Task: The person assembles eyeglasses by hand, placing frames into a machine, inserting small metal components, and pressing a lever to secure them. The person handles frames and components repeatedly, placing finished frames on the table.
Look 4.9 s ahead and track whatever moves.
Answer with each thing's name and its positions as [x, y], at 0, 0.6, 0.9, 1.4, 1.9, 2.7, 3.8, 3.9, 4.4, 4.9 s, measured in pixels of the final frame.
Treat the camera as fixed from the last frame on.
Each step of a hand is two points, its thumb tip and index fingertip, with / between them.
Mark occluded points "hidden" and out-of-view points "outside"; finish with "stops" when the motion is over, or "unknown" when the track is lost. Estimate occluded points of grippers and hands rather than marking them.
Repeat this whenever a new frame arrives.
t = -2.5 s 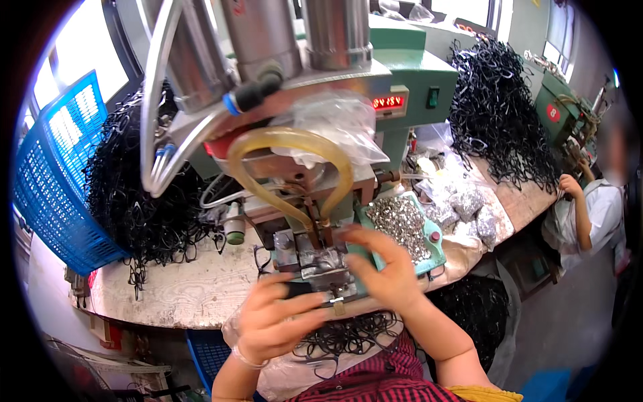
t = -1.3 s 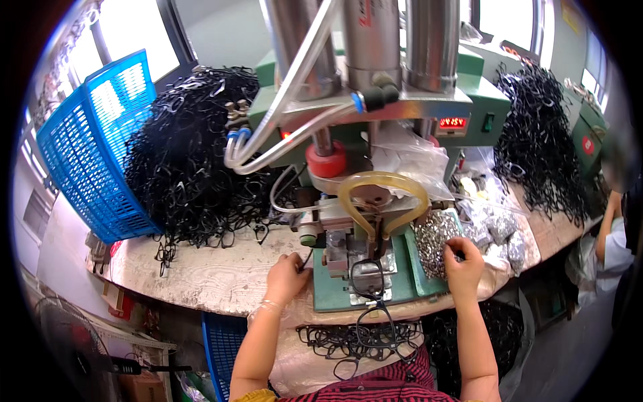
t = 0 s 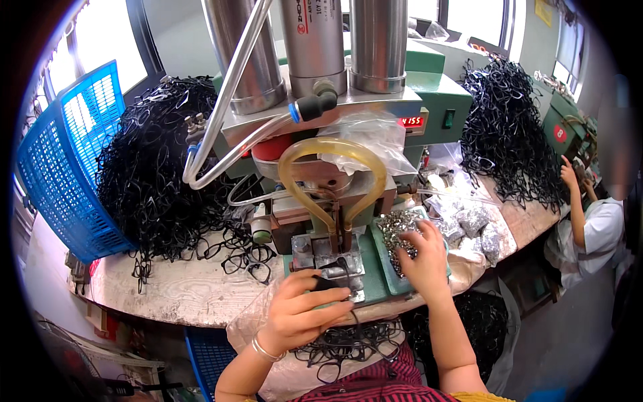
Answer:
black eyeglass frame: [344, 289] [341, 307] [341, 307] [341, 307] [341, 307] hidden hidden hidden hidden hidden
clear eyeglass frame: hidden hidden hidden [214, 258] [215, 266] [343, 312] [333, 342] stops
black eyeglass frame: hidden hidden hidden hidden hidden hidden [220, 264] [221, 262] [233, 272] [343, 290]
left hand: [343, 317]/[345, 307] [206, 312]/[207, 305] [243, 264]/[239, 261] [214, 247]/[213, 252] [222, 268]/[224, 261] [341, 315]/[350, 308] [229, 275]/[229, 272] [224, 269]/[226, 265] [227, 276]/[232, 271] [342, 316]/[351, 307]
right hand: [399, 250]/[402, 237] [436, 243]/[434, 238] [401, 238]/[402, 232] [399, 268]/[399, 261] [348, 257]/[361, 229] [394, 254]/[395, 248] [427, 275]/[427, 268] [400, 268]/[398, 260] [346, 258]/[360, 227] [405, 252]/[408, 241]

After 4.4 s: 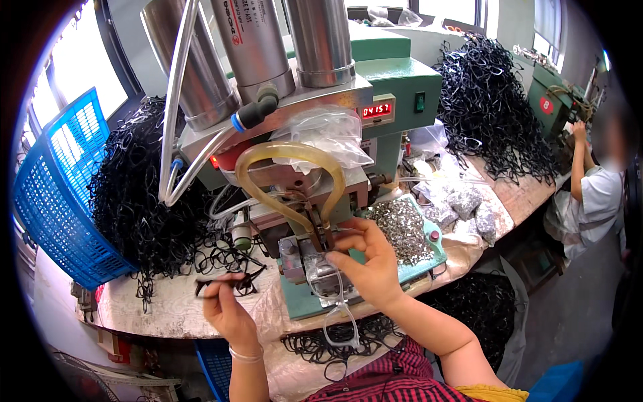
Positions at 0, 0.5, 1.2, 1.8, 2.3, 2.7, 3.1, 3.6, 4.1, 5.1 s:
black eyeglass frame: [227, 281] [336, 288] [333, 304] [333, 304] [333, 304] hidden hidden hidden hidden hidden
black eyeglass frame: hidden hidden hidden [229, 265] [268, 284] [333, 339] [338, 304] [346, 307] [346, 307] hidden
black eyeglass frame: [233, 288] [233, 288] [233, 288] [233, 288] [233, 288] [233, 288] [233, 288] [233, 288] [208, 268] [318, 332]
left hand: [222, 286]/[227, 280] [339, 314]/[345, 304] outside [224, 269]/[226, 262] [245, 266]/[259, 275] [303, 305]/[321, 320] [335, 292]/[348, 300] [209, 316]/[209, 307] [209, 270]/[204, 262] [305, 309]/[319, 315]
right hand: [335, 255]/[346, 223] [399, 243]/[401, 231] [409, 229]/[408, 226] [415, 253]/[417, 248] [340, 254]/[349, 227] [352, 262]/[352, 236] [391, 235]/[393, 228] [428, 232]/[421, 227] [433, 251]/[433, 246] [340, 270]/[347, 227]

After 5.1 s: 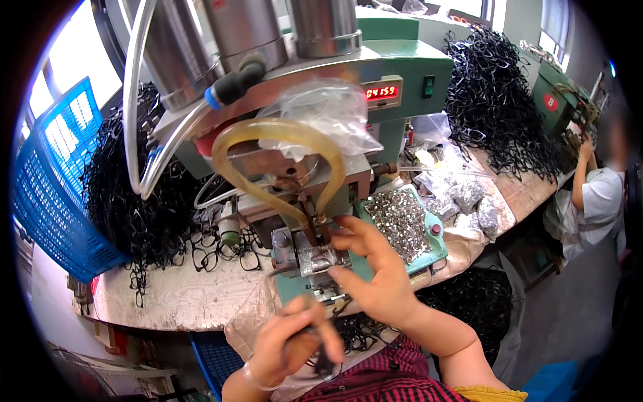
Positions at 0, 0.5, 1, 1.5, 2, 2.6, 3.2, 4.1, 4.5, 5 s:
black eyeglass frame: [313, 337] [329, 302] [331, 302] [331, 302] [331, 302] hidden hidden hidden hidden hidden
black eyeglass frame: hidden hidden hidden [217, 247] [224, 283] [286, 341] [329, 309] [330, 304] [330, 304] hidden
black eyeglass frame: hidden hidden hidden hidden hidden hidden hidden [209, 290] [217, 261] [212, 250]
left hand: [299, 309]/[314, 314] [330, 288]/[347, 298] [199, 267]/[198, 267] [224, 258]/[213, 249] [205, 268]/[216, 268] [264, 288]/[280, 296] [329, 290]/[348, 301] [200, 283]/[201, 287] [207, 254]/[209, 253] [209, 264]/[209, 247]
right hand: [337, 266]/[346, 219] [366, 232]/[367, 231] [393, 222]/[395, 217] [408, 226]/[411, 224] [344, 243]/[347, 224] [339, 271]/[340, 227] [365, 231]/[367, 232] [447, 247]/[446, 241] [346, 245]/[348, 231] [321, 253]/[335, 222]

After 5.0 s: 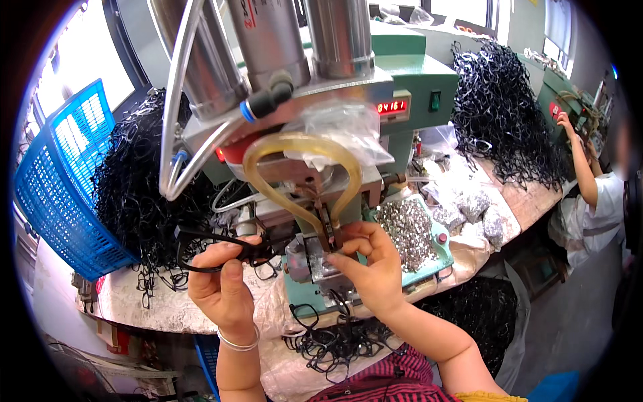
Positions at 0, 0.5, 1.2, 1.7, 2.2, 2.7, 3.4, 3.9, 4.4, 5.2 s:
black eyeglass frame: [229, 249] [324, 284] [343, 299] [342, 301] [342, 301] [342, 301] hidden hidden hidden hidden
black eyeglass frame: hidden [234, 281] [234, 281] [234, 281] [226, 276] [236, 273] [342, 298] [340, 305] stops
left hand: [226, 263]/[227, 247] [326, 310]/[327, 310] [348, 328]/[344, 306] [227, 277]/[230, 261] [219, 270]/[225, 265] [230, 266]/[238, 259] [348, 311]/[356, 303] outside unknown
right hand: [332, 257]/[346, 227] [369, 257]/[373, 221] [366, 222]/[367, 226] [391, 232]/[390, 230] [398, 255]/[397, 249] [343, 251]/[355, 222] [412, 243]/[413, 232] [414, 229]/[410, 226] [400, 237]/[400, 230] [350, 252]/[359, 228]

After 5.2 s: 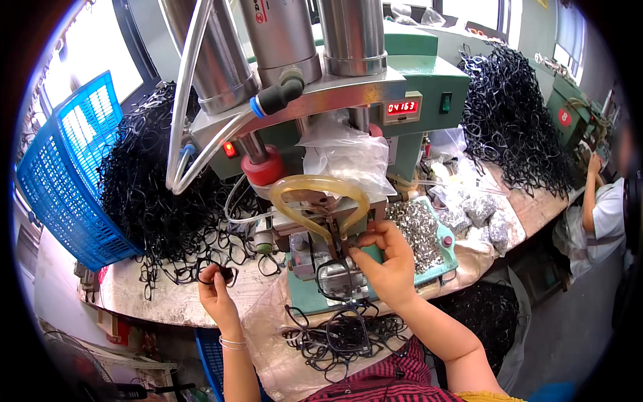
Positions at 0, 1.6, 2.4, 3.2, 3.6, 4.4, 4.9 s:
black eyeglass frame: [215, 273] [343, 303] [343, 303] hidden hidden hidden hidden
black eyeglass frame: hidden [192, 269] [229, 263] [246, 289] [260, 275] [237, 283] [305, 288]
left hand: [215, 274]/[215, 267] [188, 270]/[187, 263] [224, 265]/[226, 258] [248, 307]/[248, 286] [273, 285]/[277, 276] [238, 297]/[241, 286] [306, 305]/[312, 298]
right hand: [354, 254]/[364, 230] [411, 232]/[412, 227] [355, 251]/[361, 234] [407, 242]/[410, 231] [432, 232]/[433, 231] [344, 252]/[346, 239] [357, 281]/[361, 236]

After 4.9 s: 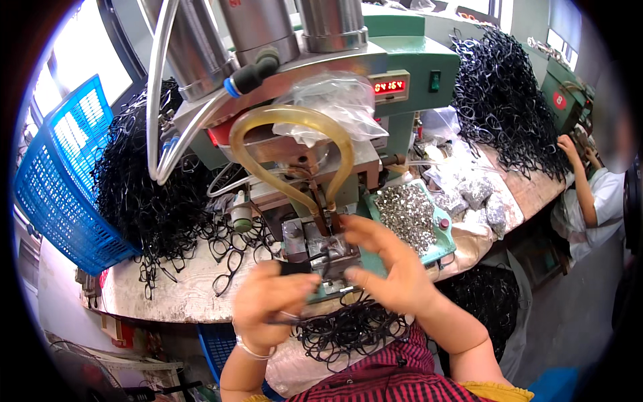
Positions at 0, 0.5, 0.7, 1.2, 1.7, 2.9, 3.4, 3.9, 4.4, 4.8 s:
black eyeglass frame: [299, 276] [352, 275] [347, 317] stops
black eyeglass frame: [228, 272] [228, 272] [228, 272] [228, 272] [228, 272] [342, 290] stops
black eyeglass frame: hidden hidden hidden hidden hidden hidden hidden [254, 250] [230, 261] [233, 268]
small bunch of black eyeglass frames: [350, 332] [350, 332] [350, 332] [417, 328] hidden hidden hidden hidden hidden hidden
left hand: [301, 295]/[307, 286] [338, 305]/[349, 291] [287, 340]/[279, 333] [366, 370]/[372, 362] [252, 315]/[251, 312] [375, 328]/[348, 323] [233, 302]/[225, 298] [253, 243]/[247, 246] [222, 252]/[222, 254] [232, 272]/[234, 265]
right hand: [353, 267]/[355, 221] [416, 224]/[417, 216] [426, 224]/[424, 218] [416, 215]/[416, 211] [429, 244]/[426, 238] [410, 231]/[412, 224] [440, 224]/[441, 224] [417, 228]/[417, 222] [362, 231]/[363, 220] [342, 241]/[353, 211]

